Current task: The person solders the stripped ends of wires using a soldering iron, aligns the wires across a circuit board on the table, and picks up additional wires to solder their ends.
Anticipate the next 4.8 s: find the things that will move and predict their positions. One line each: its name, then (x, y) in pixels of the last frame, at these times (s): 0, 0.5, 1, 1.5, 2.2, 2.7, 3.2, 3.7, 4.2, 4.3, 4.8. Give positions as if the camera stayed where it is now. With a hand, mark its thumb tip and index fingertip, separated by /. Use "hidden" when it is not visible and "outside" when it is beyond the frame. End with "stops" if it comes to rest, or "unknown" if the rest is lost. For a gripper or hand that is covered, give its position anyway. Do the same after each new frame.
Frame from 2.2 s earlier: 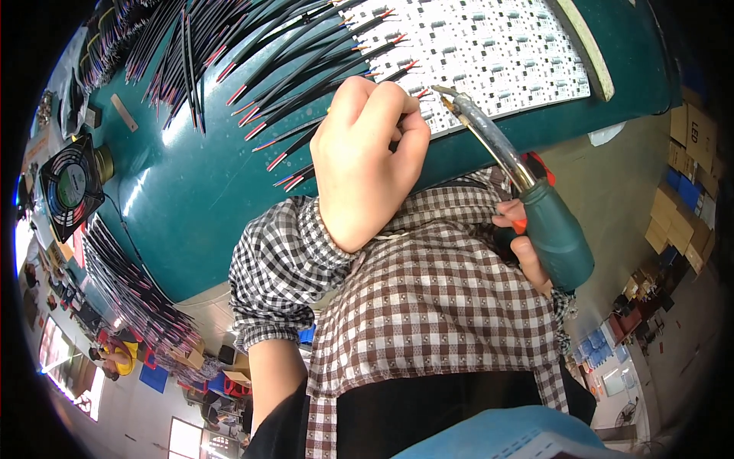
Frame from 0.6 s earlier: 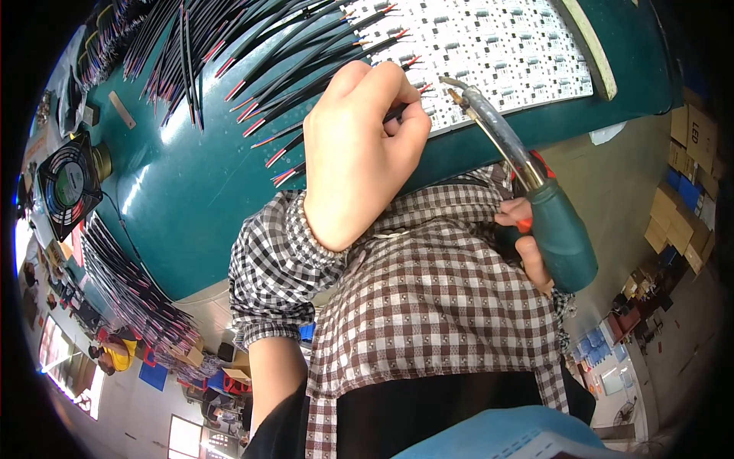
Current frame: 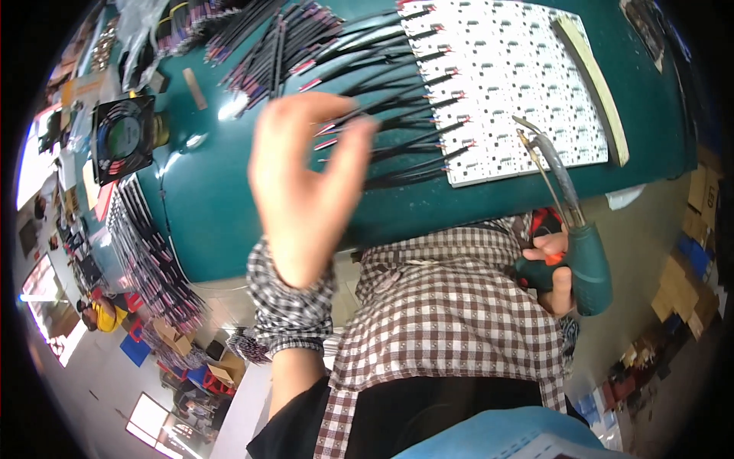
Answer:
green soldering gun: (583, 241) (586, 239) (601, 247) (597, 248) (585, 251) (569, 267) (555, 264) (553, 263) (552, 261) (553, 264) (561, 265)
black wire with red ends: (411, 171) (411, 171) (411, 171) (409, 181) (408, 194) (440, 181) stops
left hand: (365, 123)/(350, 109) outside outside (430, 142)/(430, 133) (439, 172)/(446, 160) (449, 170)/(450, 166) (451, 174)/(449, 171) (447, 172)/(447, 166) (452, 175)/(450, 171) (451, 174)/(450, 169) (449, 171)/(448, 165)
right hand: (561, 271)/(549, 240) (565, 266)/(563, 221) (585, 272)/(577, 223) (581, 274)/(573, 226) (564, 282)/(564, 229) (542, 297)/(540, 261) (515, 293)/(531, 261) (513, 291)/(532, 256) (510, 289)/(533, 252) (511, 293)/(534, 253) (521, 301)/(531, 262)

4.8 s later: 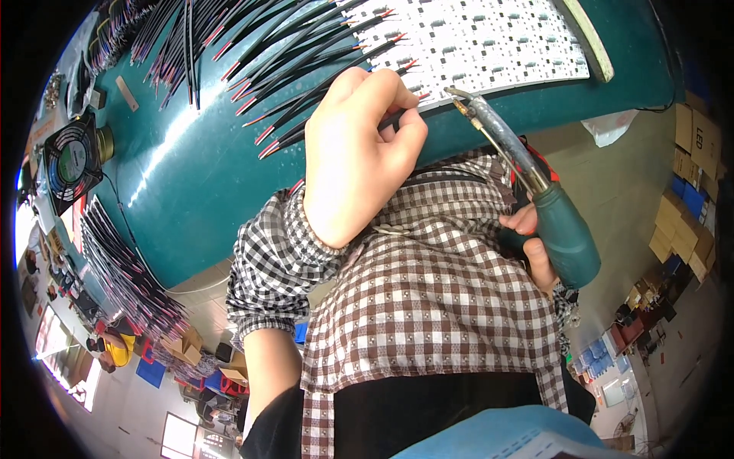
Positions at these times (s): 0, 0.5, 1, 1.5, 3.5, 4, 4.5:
green soldering gun: (554, 209) (550, 206) (548, 204) (546, 204) (551, 216) (565, 213) (593, 192)
black wire with red ends: (389, 119) (392, 120) (395, 120) (394, 120) (401, 128) (396, 135) (351, 156)
left hand: (403, 114)/(399, 107) (406, 113)/(403, 106) (409, 113)/(405, 106) (409, 114)/(406, 105) (415, 116)/(409, 107) (419, 127)/(411, 115) outside
right hand: (513, 255)/(519, 208) (509, 244)/(519, 203) (508, 241)/(520, 199) (502, 242)/(519, 200) (508, 249)/(524, 202) (532, 256)/(529, 214) (581, 222)/(560, 164)

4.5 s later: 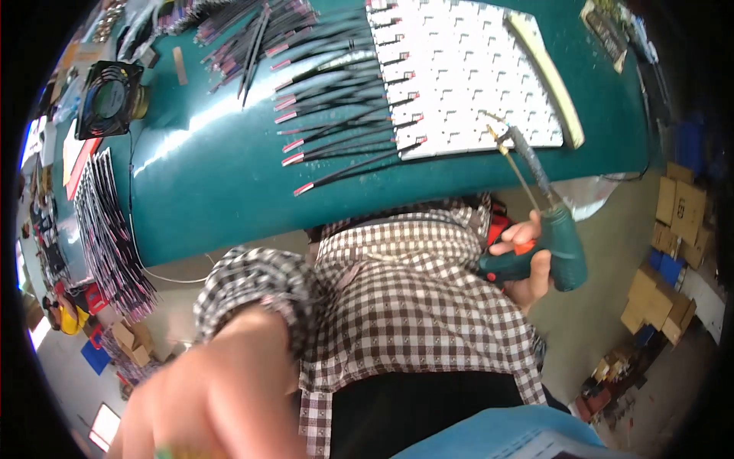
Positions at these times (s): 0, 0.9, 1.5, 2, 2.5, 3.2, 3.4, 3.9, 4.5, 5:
green soldering gun: (557, 229) (603, 179) (591, 147) (582, 127) (558, 99) (527, 106) (523, 105) (518, 109) (518, 117) (513, 128)
small bunch of black wires: hidden (274, 36) (180, 97) (206, 18) (356, 22) (365, 21) stops
left hand: outside (275, 49)/(265, 30) (178, 68)/(170, 63) (224, 3)/(239, 7) (395, 29)/(391, 33) (389, 31)/(376, 33) (390, 33)/(375, 34) stops
right hand: (545, 253)/(529, 209) (601, 195)/(575, 161) (585, 165)/(559, 135) (577, 145)/(549, 122) (553, 112)/(525, 98) (508, 124)/(497, 116) (505, 124)/(493, 121) (497, 133)/(491, 135) (496, 141)/(492, 141) (475, 161)/(492, 129)

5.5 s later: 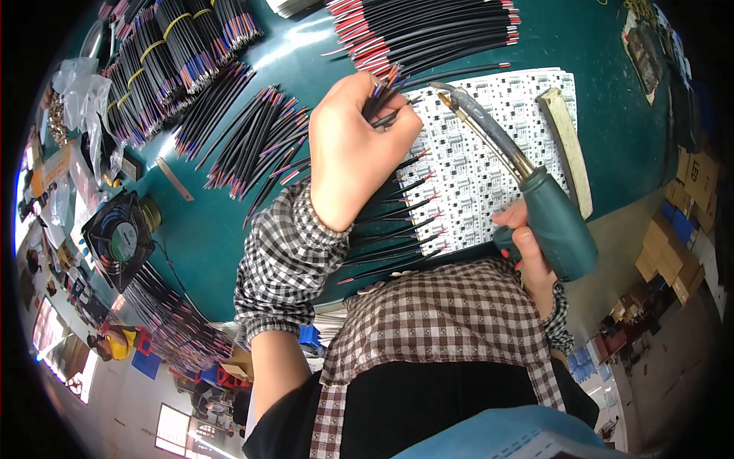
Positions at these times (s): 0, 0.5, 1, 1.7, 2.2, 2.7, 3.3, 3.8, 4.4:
green soldering gun: (542, 194) (532, 196) (529, 195) (605, 231) (660, 282) (687, 317) (554, 218) (539, 217) (533, 213)
small bunch of black wires: (377, 99) (376, 99) (378, 97) (378, 89) (353, 64) (387, 95) (386, 117) stops
left hand: (403, 113)/(385, 110) (403, 111)/(385, 110) (404, 111)/(383, 112) (403, 102)/(384, 102) (389, 58)/(399, 69) (428, 118)/(421, 108) (405, 135)/(391, 127) stops
right hand: (514, 232)/(508, 209) (490, 232)/(515, 189) (489, 231)/(512, 191) (594, 261)/(591, 206) unknown

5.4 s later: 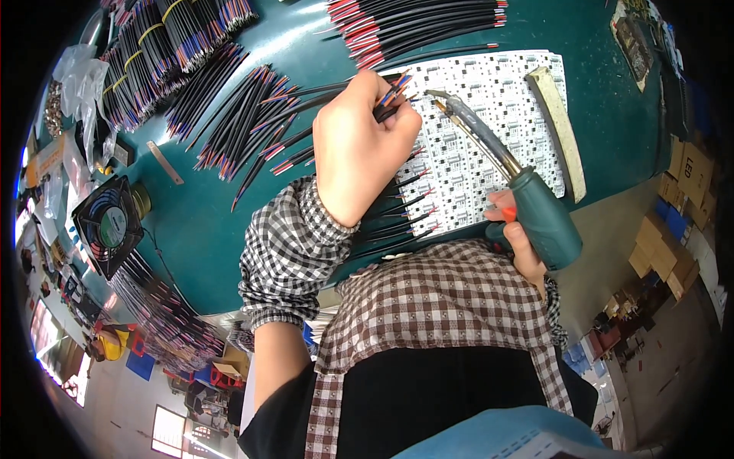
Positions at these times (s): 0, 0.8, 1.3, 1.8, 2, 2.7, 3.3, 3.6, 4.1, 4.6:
green soldering gun: (532, 194) (526, 188) (518, 191) (537, 196) (541, 200) (535, 212) (529, 212) (525, 209) stops
small bunch of black wires: (387, 101) (389, 100) (388, 99) (380, 101) (348, 115) (386, 127) (389, 117) (389, 116) (387, 116) (390, 134)
left hand: (403, 107)/(387, 107) (406, 104)/(388, 103) (406, 103)/(388, 103) (398, 109)/(391, 107) (364, 112)/(369, 98) (406, 127)/(397, 120) (405, 124)/(391, 121) stops
right hand: (494, 224)/(509, 183) (488, 218)/(505, 179) (492, 218)/(499, 195) (495, 225)/(516, 181) (517, 227)/(513, 192) (496, 239)/(520, 194) (491, 240)/(512, 199) (486, 238)/(506, 201) stops

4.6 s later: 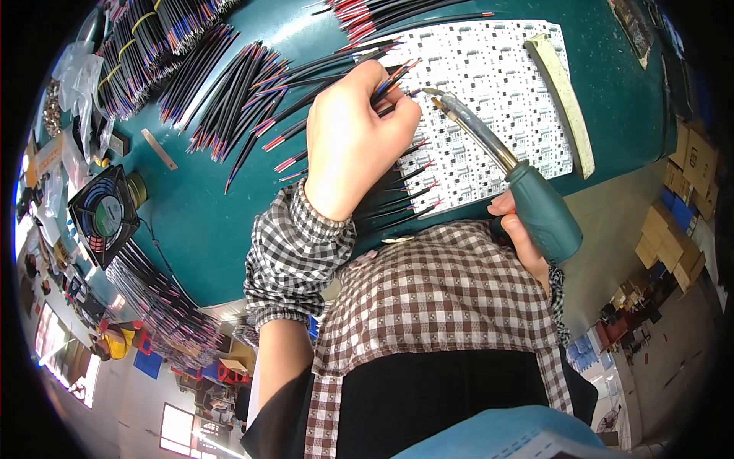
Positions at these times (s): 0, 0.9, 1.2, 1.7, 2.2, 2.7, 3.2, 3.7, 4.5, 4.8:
green soldering gun: (530, 187) (578, 162) (571, 126) (586, 146) (594, 135) (609, 145) (564, 187) (536, 190) (528, 189) (523, 191)
small bunch of black wires: (386, 109) (394, 151) (434, 180) (433, 186) (429, 167) (368, 175) (384, 95) stops
right hand: (490, 220)/(509, 183) (541, 200)/(537, 142) (491, 174)/(519, 101) (493, 176)/(533, 110) (506, 167)/(542, 108) (547, 160)/(567, 114) (544, 224)/(527, 182) (496, 221)/(510, 180) (489, 222)/(510, 175) (484, 223)/(512, 174)

